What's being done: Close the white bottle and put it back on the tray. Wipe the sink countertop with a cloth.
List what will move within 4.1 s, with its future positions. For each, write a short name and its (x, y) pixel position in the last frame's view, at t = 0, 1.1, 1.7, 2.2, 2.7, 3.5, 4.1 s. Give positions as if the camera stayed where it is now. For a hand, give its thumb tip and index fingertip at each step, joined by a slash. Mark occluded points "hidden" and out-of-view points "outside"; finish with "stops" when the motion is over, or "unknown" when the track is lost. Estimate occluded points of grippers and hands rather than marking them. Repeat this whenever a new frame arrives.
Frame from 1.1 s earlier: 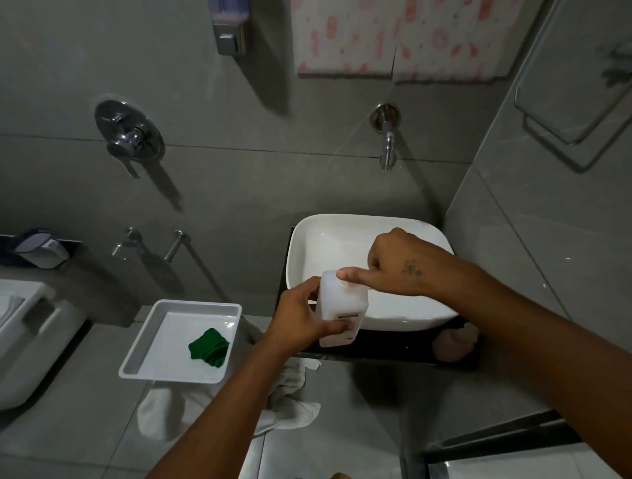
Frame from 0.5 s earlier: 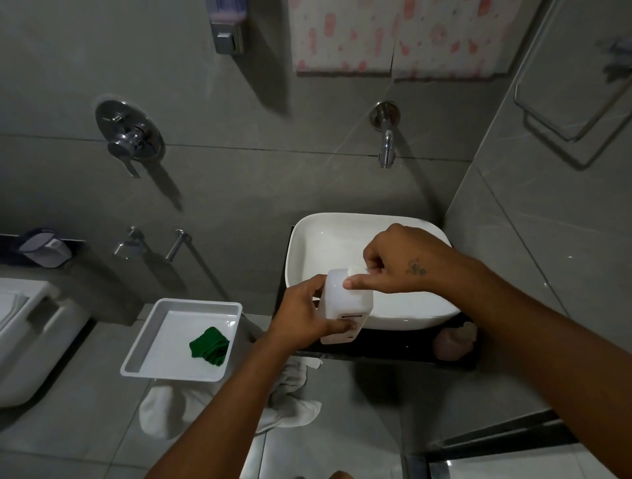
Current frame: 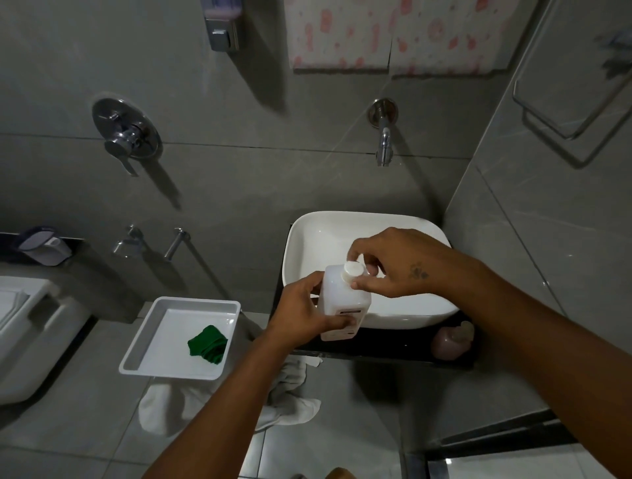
white plastic bottle: (344, 302) (277, 309) (143, 332) (146, 332) (151, 329) stops
white bottle cap: (353, 271) (274, 284) (132, 317) (137, 322) stops
green cloth: (207, 344) (207, 344) (207, 344) (207, 344) (204, 344) (242, 342) (404, 356)
left hand: (353, 319)/(336, 277) (283, 326)/(270, 290) (148, 349)/(143, 330) (151, 346)/(144, 329) (183, 364)/(181, 354) (214, 316)/(208, 299) (391, 312)/(407, 300)
right hand: (349, 283)/(356, 263) (297, 287)/(284, 294) (159, 321)/(158, 322) (161, 326)/(162, 325) (194, 357)/(204, 333) (241, 357)/(232, 330) (398, 366)/(409, 348)

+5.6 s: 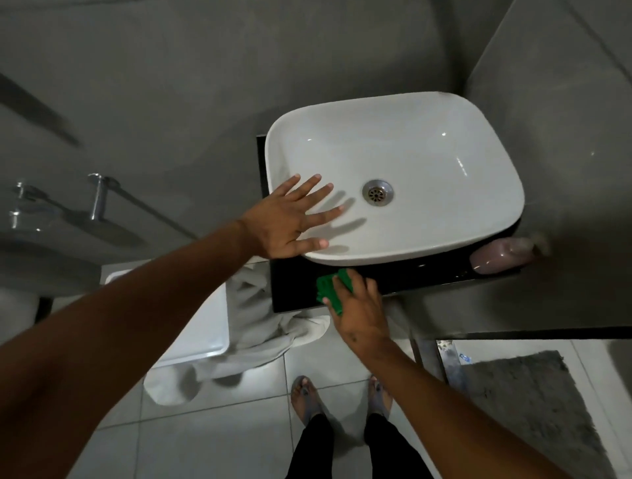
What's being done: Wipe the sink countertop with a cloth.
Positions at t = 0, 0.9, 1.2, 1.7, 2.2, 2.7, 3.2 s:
green cloth: (333, 289) (319, 294) (370, 288) (429, 278) (401, 289) (278, 304) (168, 328)
left hand: (324, 240)/(340, 207) (335, 246)/(349, 212) (362, 254)/(379, 223) (402, 250)/(410, 216) (381, 246)/(379, 212) (298, 242)/(289, 201) (185, 352)/(168, 338)
right hand: (331, 303)/(340, 282) (321, 305)/(321, 281) (368, 297)/(372, 276) (416, 289)/(421, 270) (389, 293)/(390, 276) (287, 304)/(282, 285) (199, 331)/(191, 314)

